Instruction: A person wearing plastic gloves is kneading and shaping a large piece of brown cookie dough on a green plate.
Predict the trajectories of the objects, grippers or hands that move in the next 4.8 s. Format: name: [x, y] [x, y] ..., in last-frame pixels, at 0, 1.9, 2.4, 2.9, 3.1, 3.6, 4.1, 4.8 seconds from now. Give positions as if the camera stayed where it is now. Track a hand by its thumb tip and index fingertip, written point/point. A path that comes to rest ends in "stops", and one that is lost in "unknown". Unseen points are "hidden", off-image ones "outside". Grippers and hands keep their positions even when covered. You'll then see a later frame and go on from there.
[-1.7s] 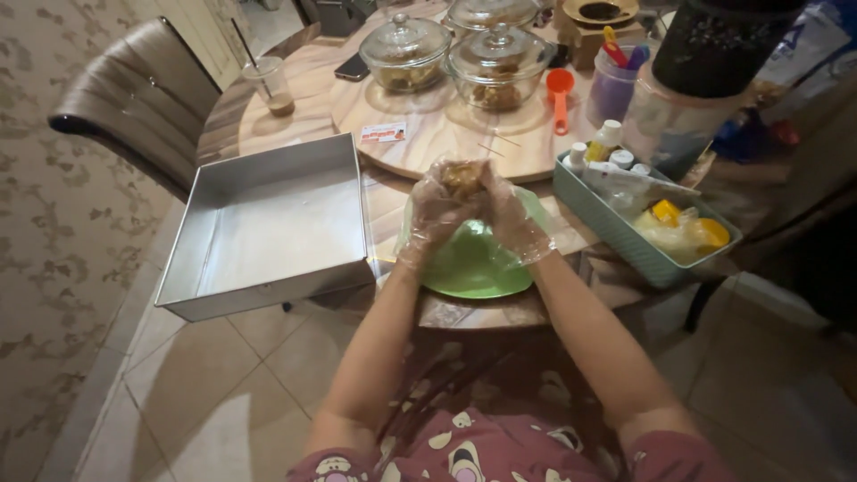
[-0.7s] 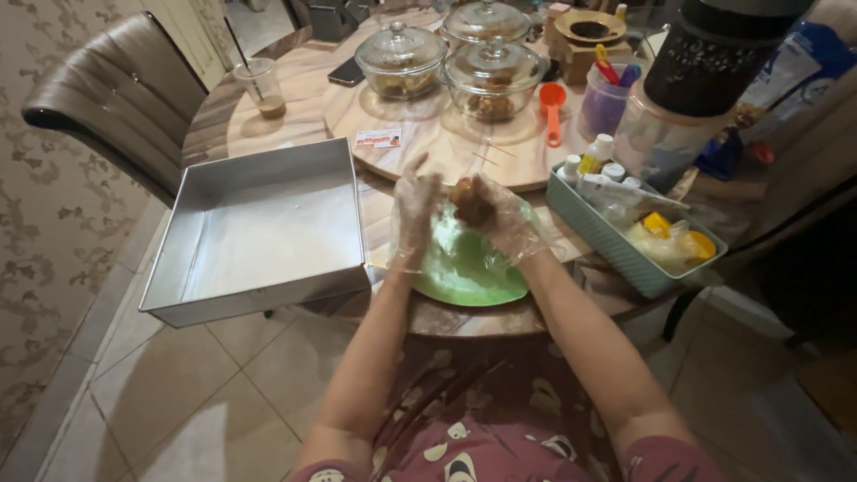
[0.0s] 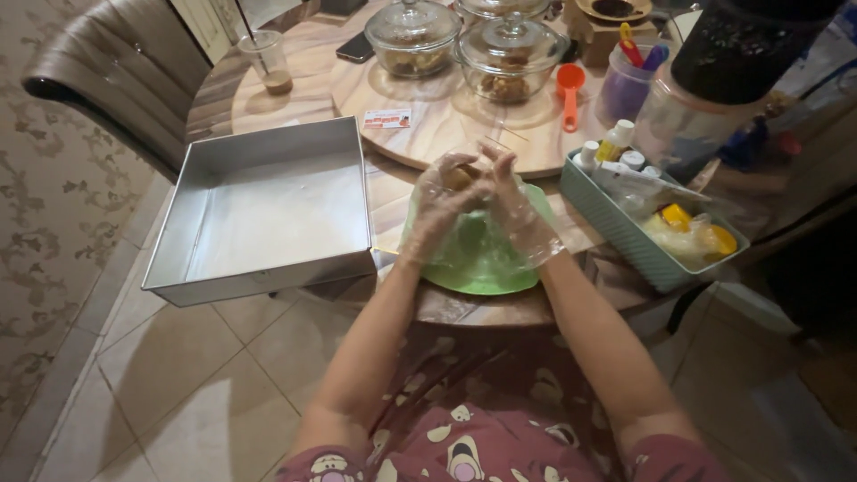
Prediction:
brown cookie dough: [459, 179] [460, 168] [454, 186] [464, 185] [471, 181] [478, 173] [484, 183] [466, 172]
left hand: [503, 190]/[481, 158] [463, 155]/[465, 141] [468, 179]/[471, 176] [435, 153]/[475, 167] [466, 142]/[502, 177] [423, 143]/[413, 146] [460, 179]/[466, 162] [488, 206]/[469, 147]
right hand: [511, 146]/[471, 142] [530, 157]/[469, 142] [526, 127]/[487, 113] [448, 224]/[447, 147] [448, 211]/[451, 158] [460, 193]/[474, 131] [471, 179]/[472, 178] [498, 150]/[468, 158]

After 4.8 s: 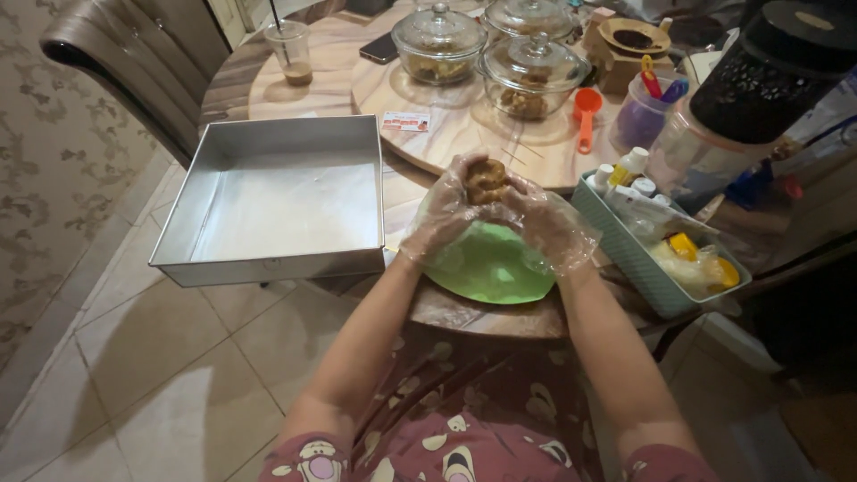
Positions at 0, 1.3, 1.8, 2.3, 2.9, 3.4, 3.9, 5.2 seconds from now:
brown cookie dough: [485, 181] [504, 193] [508, 210] [507, 211] [495, 187] [504, 190] [479, 213] [500, 201]
left hand: [504, 216]/[492, 156] [509, 206]/[493, 169] [513, 239]/[517, 194] [524, 253]/[525, 194] [486, 204]/[498, 160] [504, 224]/[492, 159] [499, 216]/[494, 187] [473, 242]/[496, 210]
right hand: [518, 162]/[486, 167] [520, 158]/[496, 160] [528, 158]/[492, 179] [538, 171]/[501, 169] [459, 207]/[480, 162] [503, 200]/[524, 174] [549, 165]/[513, 152] [483, 184]/[486, 183]

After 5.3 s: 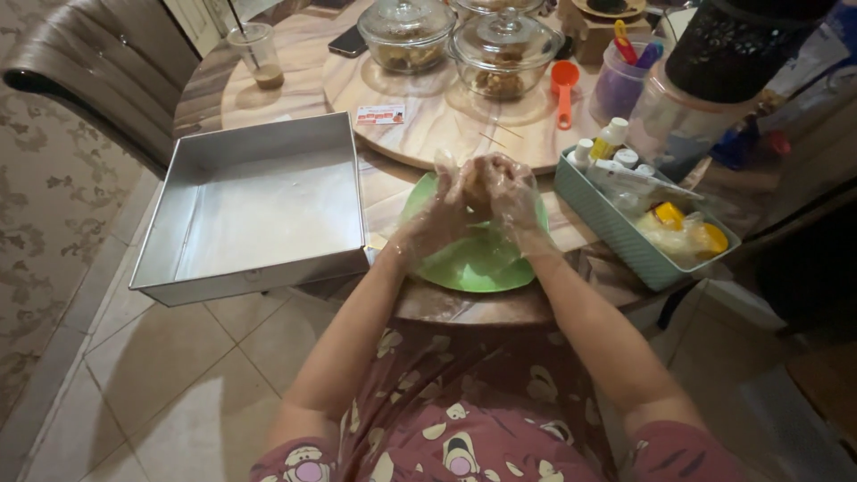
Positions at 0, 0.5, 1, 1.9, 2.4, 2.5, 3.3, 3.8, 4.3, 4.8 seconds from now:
brown cookie dough: [481, 189] [454, 175] [455, 197] [484, 184] [471, 207] [467, 223] [455, 224] [472, 215] stops
left hand: [466, 225]/[485, 201] [476, 176]/[461, 149] [470, 170]/[465, 177] [471, 191]/[465, 179] [484, 226]/[469, 170] [476, 227]/[460, 184] [370, 255]/[360, 253] [369, 274]/[360, 258] [455, 302]/[448, 292] [467, 310]/[464, 305]
right hand: [476, 175]/[475, 167] [472, 168]/[467, 154] [464, 170]/[468, 154] [444, 191]/[461, 172] [474, 168]/[453, 168] [478, 175]/[460, 171] [435, 227]/[449, 229] [441, 200]/[454, 216] [476, 210]/[470, 202] [449, 239]/[466, 224]

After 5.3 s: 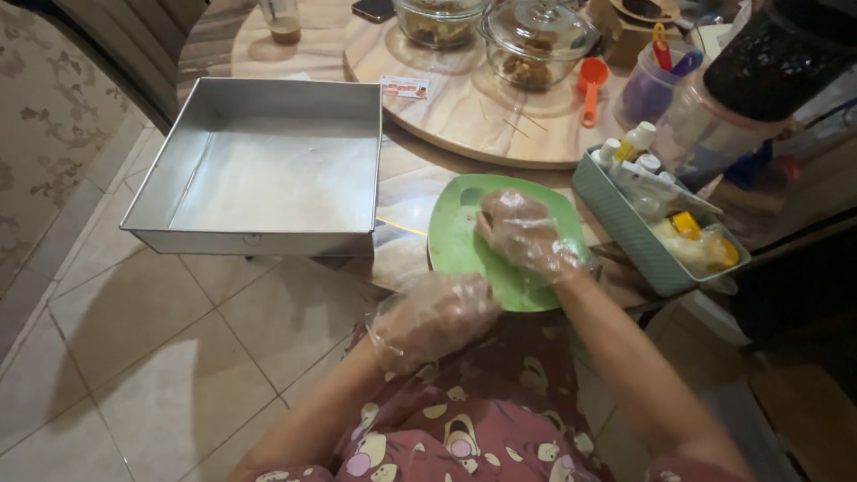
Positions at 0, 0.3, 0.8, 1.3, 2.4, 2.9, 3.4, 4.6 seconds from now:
brown cookie dough: [498, 221] [509, 234] [517, 233] [513, 231] [509, 232] [512, 239] [512, 230] [503, 241]
left hand: [481, 316]/[484, 310] [490, 257]/[486, 222] [508, 242]/[504, 213] [504, 235]/[500, 207] [495, 197]/[490, 190] [496, 245]/[495, 228] [506, 247]/[500, 223] [492, 220]/[490, 207]
right hand: [472, 213]/[486, 220] [518, 200]/[506, 183] [514, 239]/[520, 229] [511, 224]/[521, 213] [511, 232]/[515, 223] [521, 258]/[521, 228] [519, 256]/[514, 218] [512, 227]/[512, 218]

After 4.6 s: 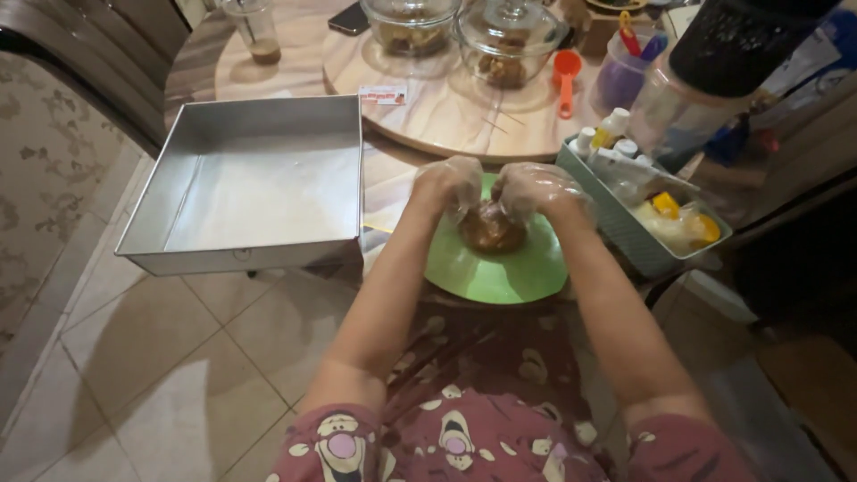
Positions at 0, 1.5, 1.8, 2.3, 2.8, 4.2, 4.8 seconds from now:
brown cookie dough: [491, 226] [493, 212] [499, 193] [491, 189] [490, 189] [483, 221] [486, 193]
left hand: [479, 207]/[477, 196] [515, 224]/[515, 211] [503, 184]/[505, 199] [508, 195]/[492, 190] [509, 193]/[502, 181] [478, 196]/[488, 174] [508, 204]/[490, 186]
right hand: [498, 211]/[498, 203] [540, 195]/[545, 164] [570, 215]/[584, 205] [487, 196]/[516, 125] [502, 200]/[526, 147] [482, 192]/[477, 173] [483, 185]/[492, 183]

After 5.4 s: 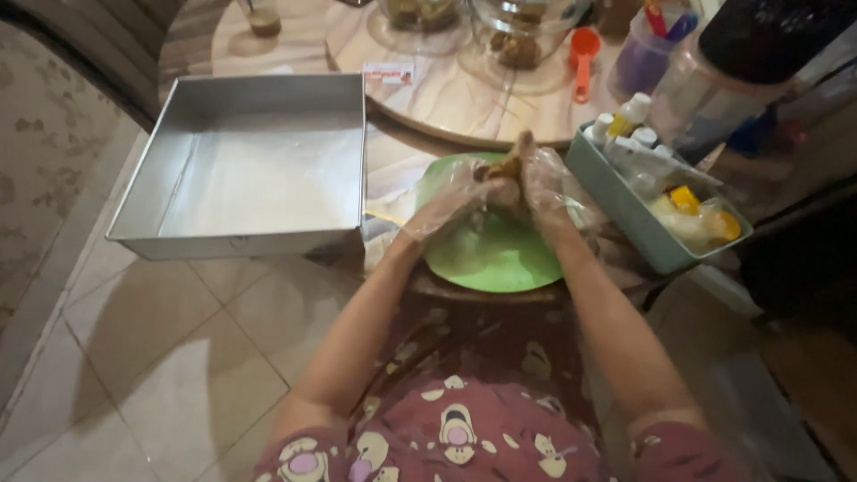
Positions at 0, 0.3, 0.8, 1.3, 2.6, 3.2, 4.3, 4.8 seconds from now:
brown cookie dough: [502, 183] [500, 165] [497, 161] [501, 159] [503, 173] [488, 182] [494, 175] [489, 188]
left hand: [520, 183]/[509, 179] [516, 188]/[496, 180] [493, 184]/[488, 170] [498, 182]/[484, 164] [484, 187]/[487, 177] [487, 180]/[487, 181] [491, 186]/[499, 178] [497, 171]/[490, 144]
right hand: [516, 133]/[519, 165] [483, 163]/[489, 155] [480, 167]/[492, 126] [482, 167]/[491, 130] [508, 140]/[500, 138] [488, 166]/[493, 161] [480, 160]/[483, 150] [495, 147]/[498, 165]

